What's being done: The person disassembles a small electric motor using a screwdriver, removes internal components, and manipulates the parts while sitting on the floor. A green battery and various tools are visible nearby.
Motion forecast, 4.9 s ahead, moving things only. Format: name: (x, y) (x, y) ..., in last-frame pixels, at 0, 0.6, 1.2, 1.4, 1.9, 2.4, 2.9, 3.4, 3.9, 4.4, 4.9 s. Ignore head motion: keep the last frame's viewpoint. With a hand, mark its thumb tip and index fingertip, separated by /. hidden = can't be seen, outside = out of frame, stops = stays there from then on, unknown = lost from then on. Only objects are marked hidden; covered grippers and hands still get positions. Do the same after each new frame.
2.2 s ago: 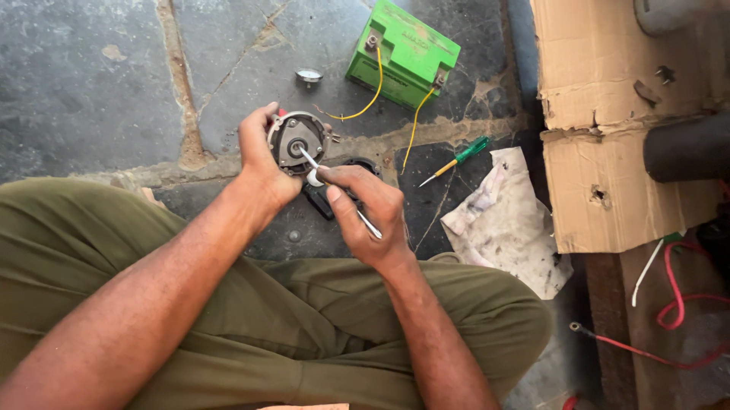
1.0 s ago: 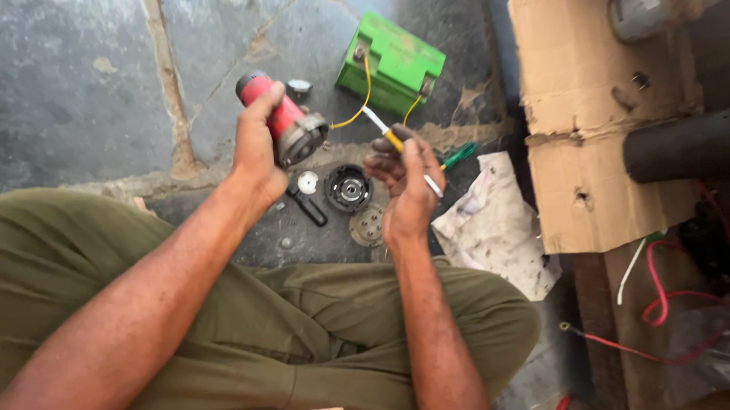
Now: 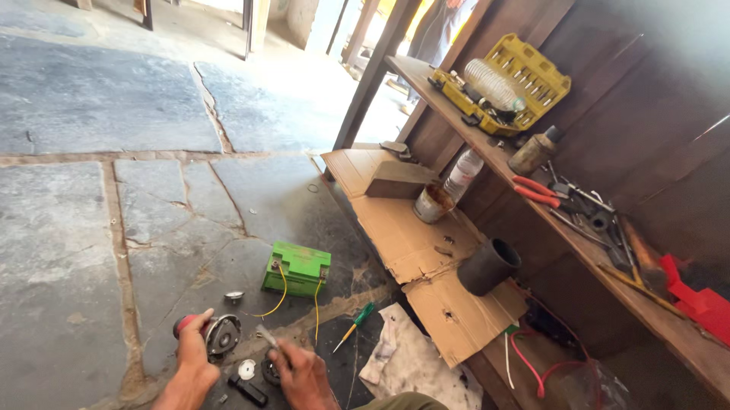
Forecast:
red electric motor: (210, 331) (206, 336) (199, 332) (202, 330) (207, 335) (215, 345) (198, 343) (220, 325) (212, 315) (179, 303) (165, 300)
screwdriver shaft with yellow sleeve: (277, 347) (275, 357) (303, 339) (284, 348) (232, 371) hidden hidden hidden (256, 345) (236, 329) (225, 322)
black screwdriver handle: (249, 392) (249, 392) (249, 392) (249, 392) (249, 392) (249, 392) (249, 392) (249, 392) (249, 392) (240, 380) (285, 344)
left hand: (210, 311)/(215, 317) (202, 312)/(205, 321) (189, 305)/(203, 308) (196, 301)/(202, 309) (206, 311)/(226, 317) (204, 302)/(215, 313) (194, 299)/(196, 311) (203, 296)/(240, 299) (189, 288)/(215, 293) (144, 287)/(185, 286) (126, 287)/(169, 281)
right hand: (275, 354)/(280, 342) (275, 363)/(277, 352) (298, 339)/(297, 336) (276, 349)/(277, 339) (244, 383)/(242, 361) (317, 320)/(319, 304) (366, 304)/(368, 295) (336, 328)/(336, 319) (269, 346)/(268, 345) (249, 399)/(255, 379) (276, 349)/(279, 332)

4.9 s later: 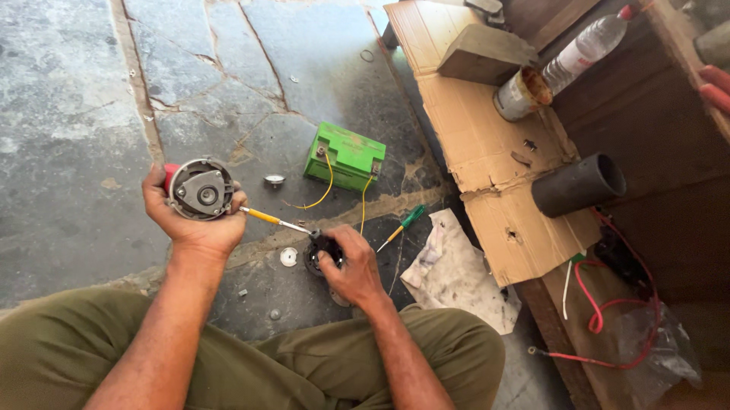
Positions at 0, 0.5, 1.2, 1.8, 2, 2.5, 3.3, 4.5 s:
red electric motor: (198, 188) (195, 186) (232, 200) (231, 204) (229, 211) (244, 208) (219, 193) (242, 193)
screwdriver shaft with yellow sleeve: (267, 218) (264, 215) (283, 235) (270, 239) (268, 253) (274, 246) (264, 248) (278, 267)
black screwdriver handle: (331, 246) (329, 245) (317, 259) (301, 265) (299, 273) (297, 278) (307, 287) (315, 306)
left hand: (152, 169)/(200, 166) (147, 162)/(200, 162) (201, 170)/(235, 177) (216, 187)/(215, 179) (201, 183)/(223, 191) (217, 179)/(245, 188) (182, 165)/(235, 169) (240, 170)/(265, 177)
right hand: (322, 252)/(325, 235) (328, 251)/(323, 235) (302, 260)/(308, 237) (298, 269)/(278, 242) (281, 268)/(287, 251) (284, 272)/(282, 240) (285, 285)/(278, 253) (302, 273)/(284, 266)

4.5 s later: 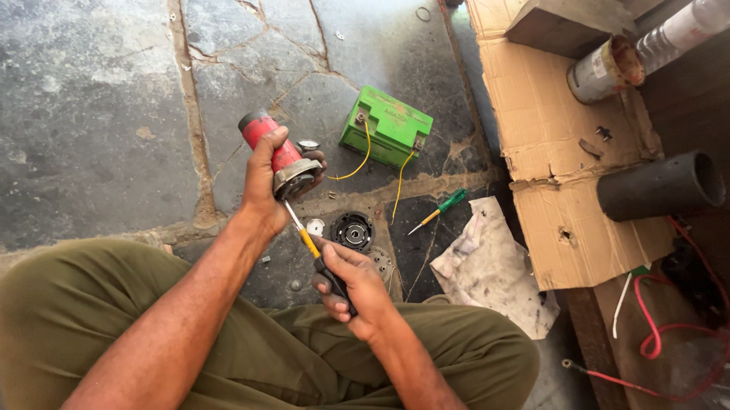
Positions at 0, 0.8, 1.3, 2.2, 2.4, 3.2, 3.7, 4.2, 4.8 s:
screwdriver shaft with yellow sleeve: (307, 239) (314, 231) (309, 224) (311, 226) (326, 214) (329, 213) (339, 222) (335, 222) (330, 231)
black screwdriver handle: (336, 286) (338, 257) (337, 252) (333, 256) (354, 247) (354, 251) (370, 267) (356, 253) (358, 273)
left hand: (281, 130)/(306, 143) (273, 126)/(305, 144) (269, 121)/(298, 138) (273, 122)/(303, 140) (262, 120)/(300, 135) (267, 122)/(304, 141) (285, 133)/(309, 149) (291, 139)/(301, 147) (300, 146)/(307, 156)
right hand: (332, 249)/(313, 239) (315, 254)/(330, 225) (313, 251)/(322, 223) (318, 256)/(322, 225) (335, 242)/(341, 219) (338, 241)/(342, 219) (368, 231)/(347, 235) (339, 251)/(346, 227) (344, 238)/(323, 238)

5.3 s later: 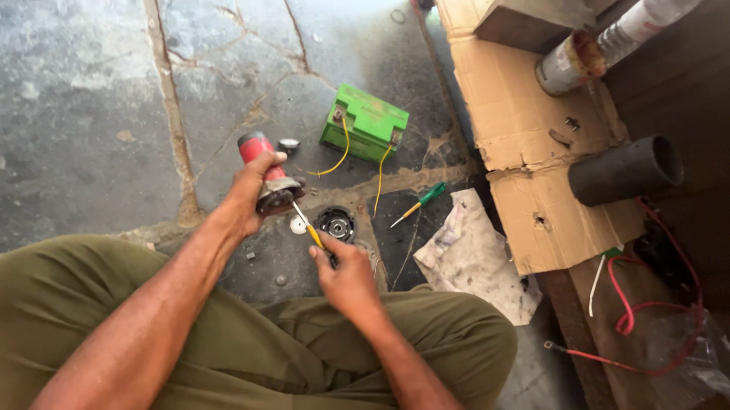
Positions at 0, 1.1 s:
screwdriver shaft with yellow sleeve: (313, 233) (316, 209)
black screwdriver handle: (331, 259) (345, 219)
right hand: (312, 247)/(314, 232) (325, 215)/(335, 195)

